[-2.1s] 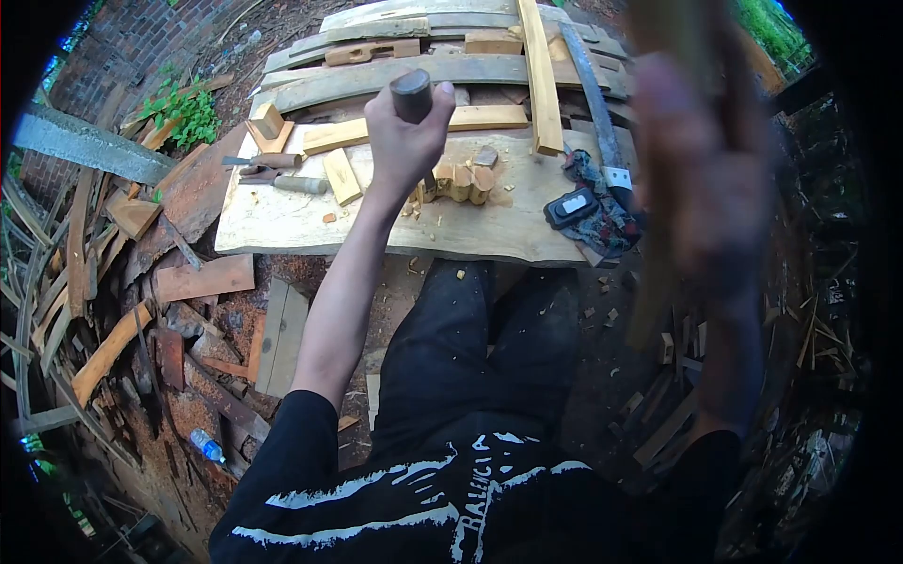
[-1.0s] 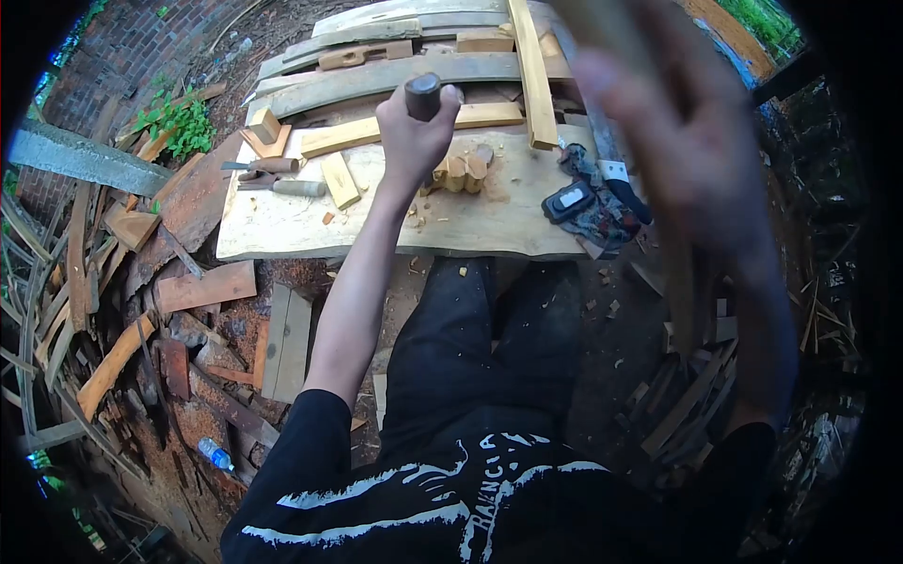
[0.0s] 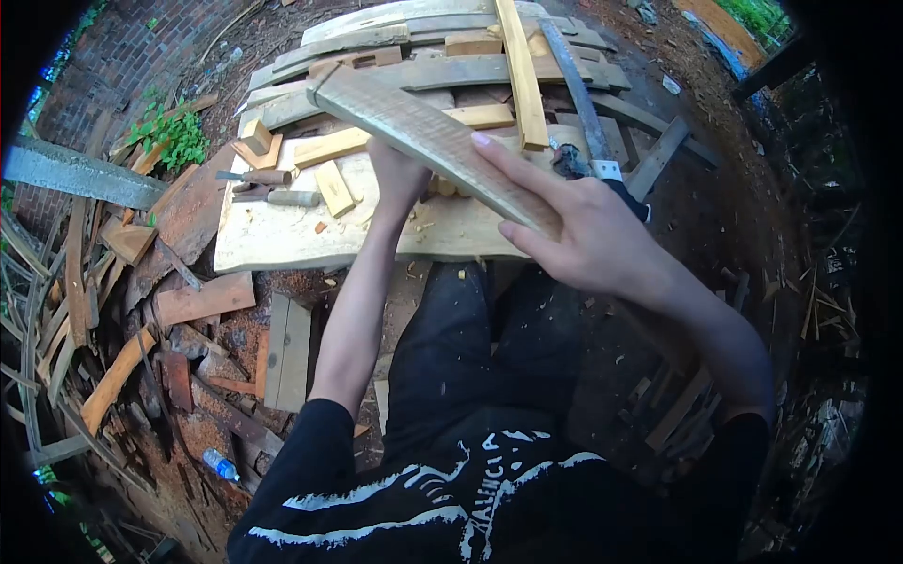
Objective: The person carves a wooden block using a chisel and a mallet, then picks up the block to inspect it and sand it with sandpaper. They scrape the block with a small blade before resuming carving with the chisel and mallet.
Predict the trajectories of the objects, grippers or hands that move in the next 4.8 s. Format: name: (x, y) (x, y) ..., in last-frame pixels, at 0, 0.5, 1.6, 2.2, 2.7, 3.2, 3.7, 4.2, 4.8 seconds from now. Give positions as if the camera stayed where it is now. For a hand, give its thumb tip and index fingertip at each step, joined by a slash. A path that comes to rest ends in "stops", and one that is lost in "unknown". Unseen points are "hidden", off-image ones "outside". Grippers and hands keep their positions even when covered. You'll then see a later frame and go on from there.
chisel with dark wooden handle: (389, 145) (363, 157) (386, 142) (389, 129) (391, 131) (363, 176) (355, 172) (411, 156) (401, 138)
long wooden stick mallet: (525, 204) (580, 181) (517, 248) (609, 113) (567, 103) (517, 251) (510, 244) stops
left hand: (436, 117)/(423, 126) (377, 116)/(368, 141) (421, 110)/(405, 134) (418, 101)/(403, 121) (426, 111)/(413, 124) (398, 174)/(408, 144) (394, 150)/(379, 160) (444, 116)/(425, 145) (439, 104)/(416, 127)
right hand: (518, 233)/(484, 148) (563, 208)/(590, 110) (508, 264)/(512, 205) (579, 115)/outside (544, 123)/outside (513, 276)/(526, 216) (504, 264)/(511, 206) stops

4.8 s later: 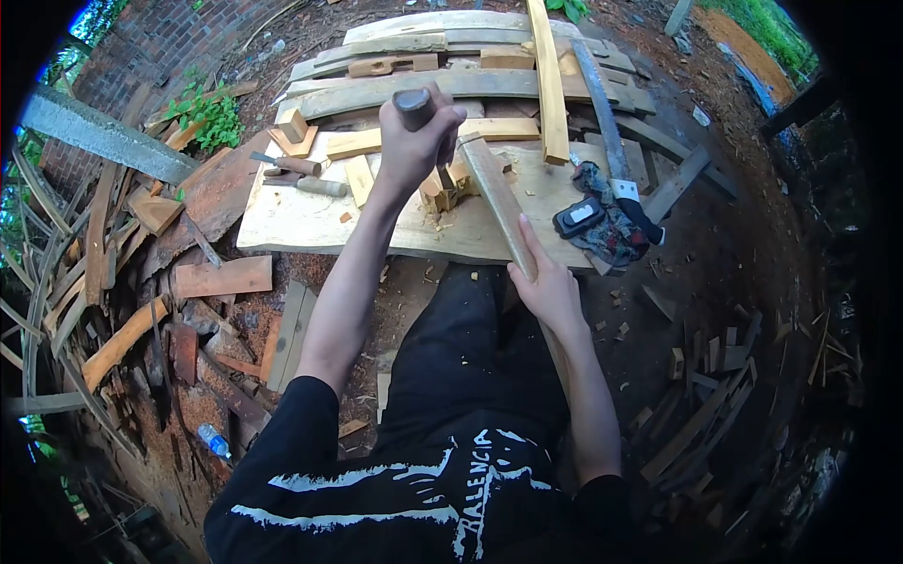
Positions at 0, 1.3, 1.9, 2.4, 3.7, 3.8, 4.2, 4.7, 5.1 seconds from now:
chisel with dark wooden handle: (426, 135) (434, 156) (441, 137) (440, 151) (372, 137) (388, 136) (411, 129) (417, 122) (429, 129)
long wooden stick mallet: (521, 254) (554, 184) (654, 132) (553, 179) (551, 217) (534, 225) (523, 236) (603, 123) (596, 121)
left hand: (463, 108)/(441, 127) (462, 109)/(448, 129) (475, 111)/(461, 133) (474, 114)/(462, 135) (395, 111)/(379, 126) (414, 111)/(397, 131) (444, 113)/(425, 127) (446, 109)/(424, 117) (463, 122)/(448, 126)
right hand: (514, 269)/(526, 214) (546, 203)/(525, 102) (599, 96)/outside (528, 202)/(515, 122) (528, 218)/(541, 147) (514, 227)/(523, 165) (507, 243)/(507, 189) (555, 111)/(563, 21) (525, 119)/(523, 16)

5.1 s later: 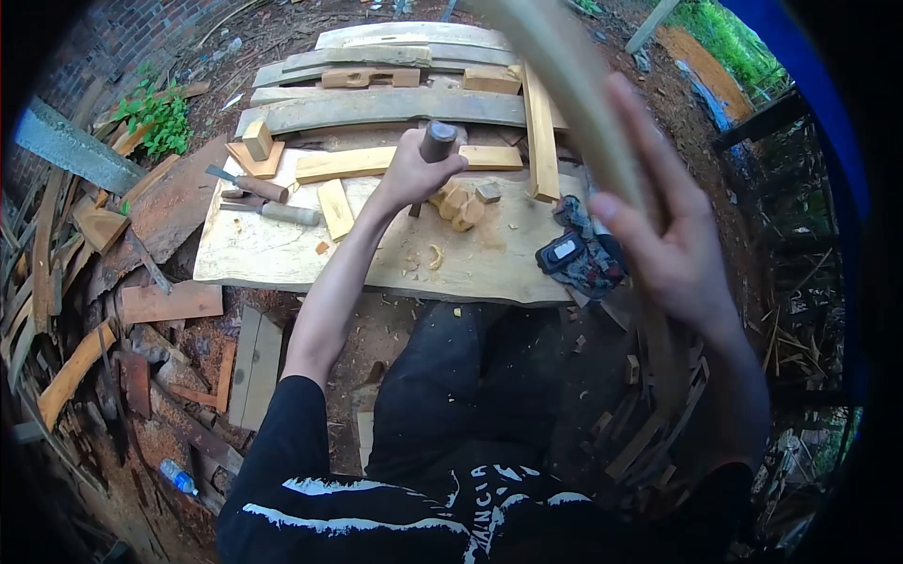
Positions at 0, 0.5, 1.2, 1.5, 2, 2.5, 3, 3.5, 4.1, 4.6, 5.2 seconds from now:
chisel with dark wooden handle: (429, 164) (372, 184) (395, 238) (389, 253) (405, 281) (405, 341) (417, 364) (441, 296) (454, 231) stops
long wooden stick mallet: (628, 190) (536, 277) (552, 324) (540, 322) (535, 306) (482, 231) (519, 299) stops
carved yellow wooden block: (451, 203) (451, 203) (451, 203) (451, 203) (442, 241) (450, 295) (488, 364) (573, 372) (562, 399) (511, 419) (464, 424)
left hand: (468, 160)/(450, 162) (414, 193)/(430, 156) (429, 249)/(405, 224) (423, 258)/(402, 231) (431, 278)/(415, 250) (426, 334)/(409, 321) (469, 391)/(444, 362) (479, 336)/(486, 327) (542, 368)/(534, 327) (381, 284)/(380, 283) (235, 215)/(230, 190)
right hand: (600, 207)/(611, 88) (524, 303)/(544, 245) (538, 353)/(562, 305) (529, 352)/(550, 305) (526, 338)/(548, 294) (482, 262)/(484, 220) (514, 326)/(502, 296) (612, 366)/(580, 367) (590, 405)/(574, 396) (544, 413)/(550, 386) (483, 398)/(484, 384)

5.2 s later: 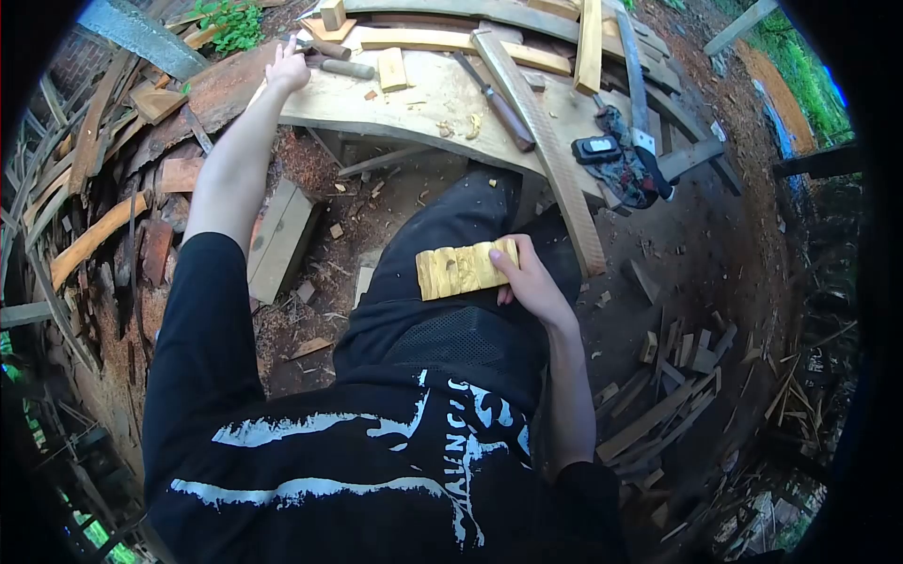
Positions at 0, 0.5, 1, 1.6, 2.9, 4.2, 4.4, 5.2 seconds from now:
carved yellow wooden block: (467, 269) (460, 268) (477, 259) (501, 273) (497, 250) (537, 214) (540, 224) (515, 195)
folded brown sandpaper: (305, 58) (305, 56) (471, 179) (535, 272) (549, 244) (609, 217) (623, 216) (586, 227)
left hand: (297, 69)/(298, 52) (297, 63)/(297, 52) (457, 205)/(459, 188) (515, 281)/(507, 249) outside (541, 217)/(512, 195) (554, 240)/(523, 207) (519, 208)/(477, 184)
right hand: (494, 251)/(498, 247) (497, 256)/(486, 244) (519, 249)/(509, 227) (558, 267)/(549, 239) (529, 249)/(536, 235) (602, 228)/(623, 189) (611, 206)/(638, 169) (569, 241)/(588, 196)

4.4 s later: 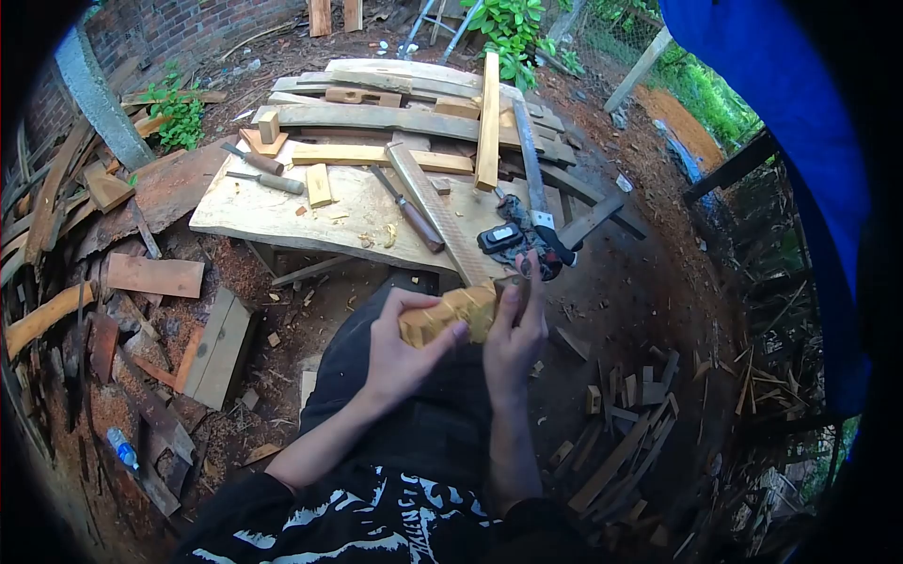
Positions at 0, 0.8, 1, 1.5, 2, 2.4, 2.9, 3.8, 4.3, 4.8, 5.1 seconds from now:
carved yellow wooden block: (449, 314) (423, 296) (444, 305) (447, 323) (429, 326) (428, 332) (428, 328) (430, 325) (437, 334) stops
folded brown sandpaper: (515, 293) (487, 309) (521, 316) (484, 325) (454, 327) (458, 304) (453, 311) (449, 317) (460, 310) (461, 340) (464, 328)
left hand: (460, 325)/(432, 304) (427, 305)/(393, 290) (419, 301)/(414, 298) (456, 347)/(434, 278) (393, 299)/(410, 267) (398, 313)/(405, 270) (408, 309)/(407, 269) (410, 298)/(413, 264) (410, 307)/(424, 269) (422, 313)/(423, 269) (422, 311)/(423, 269)
right hand: (504, 288)/(523, 252) (476, 323)/(484, 284) (507, 309)/(534, 288) (477, 316)/(487, 306) (460, 328)/(453, 314) (462, 313)/(459, 299) (459, 308)/(457, 298) (461, 321)/(453, 308) (479, 321)/(467, 303) (467, 328)/(467, 324) (476, 328)/(468, 318)

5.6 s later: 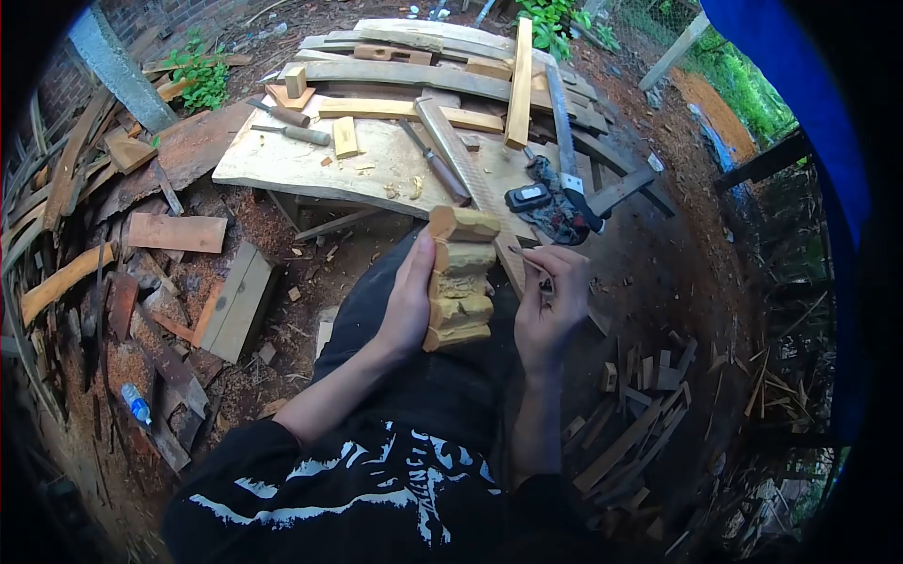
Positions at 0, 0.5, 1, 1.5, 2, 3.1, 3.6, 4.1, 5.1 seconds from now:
carved yellow wooden block: (460, 278) (450, 269) (453, 275) (436, 268) (441, 270) (441, 272) (437, 271) (444, 271) (453, 252)
folded brown sandpaper: (533, 268) (480, 279) (487, 270) (458, 278) (473, 261) (481, 246) (468, 246) (502, 236) (504, 238)
left hand: (419, 232)/(467, 237) (418, 243)/(435, 207) (417, 248)/(433, 211) (397, 253)/(416, 214) (416, 285)/(404, 217) (411, 266)/(413, 211) (400, 257)/(414, 214) (401, 245)/(431, 221) (477, 287)/(447, 214)
right hand: (528, 266)/(529, 252) (481, 270)/(484, 264) (489, 277)/(498, 271) (472, 281)/(466, 262) (474, 270)/(475, 260) (476, 255)/(476, 235) (470, 266)/(470, 249) (491, 242)/(492, 228) (496, 248)/(503, 242)

